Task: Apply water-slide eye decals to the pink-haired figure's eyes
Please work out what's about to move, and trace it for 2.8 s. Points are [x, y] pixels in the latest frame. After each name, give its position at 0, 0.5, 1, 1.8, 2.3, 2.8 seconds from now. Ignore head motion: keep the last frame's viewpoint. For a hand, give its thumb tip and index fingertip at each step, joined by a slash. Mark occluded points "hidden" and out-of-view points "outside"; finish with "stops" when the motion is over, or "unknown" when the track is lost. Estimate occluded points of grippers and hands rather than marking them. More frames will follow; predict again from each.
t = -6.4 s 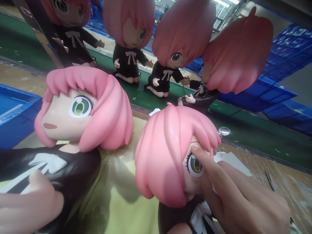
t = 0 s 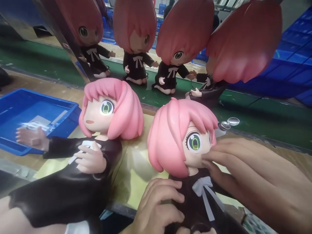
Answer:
pink-haired figure in black dress: [190, 166] [184, 164] stops
left hand: [186, 233]/[180, 218] [187, 233]/[182, 222] outside/[183, 221] [186, 230]/[185, 221] [187, 229]/[183, 220] [184, 227]/[184, 220]
right hand: [212, 165]/[205, 161] [201, 157]/[194, 160] [198, 156]/[194, 159] [207, 163]/[193, 157] unknown

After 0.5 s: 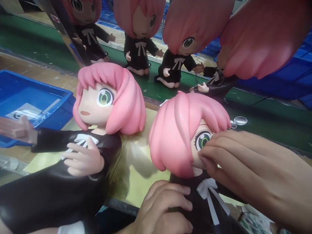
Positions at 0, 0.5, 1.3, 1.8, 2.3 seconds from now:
right hand: [214, 161]/[203, 162] [209, 159]/[203, 161] [219, 166]/[204, 158] unknown

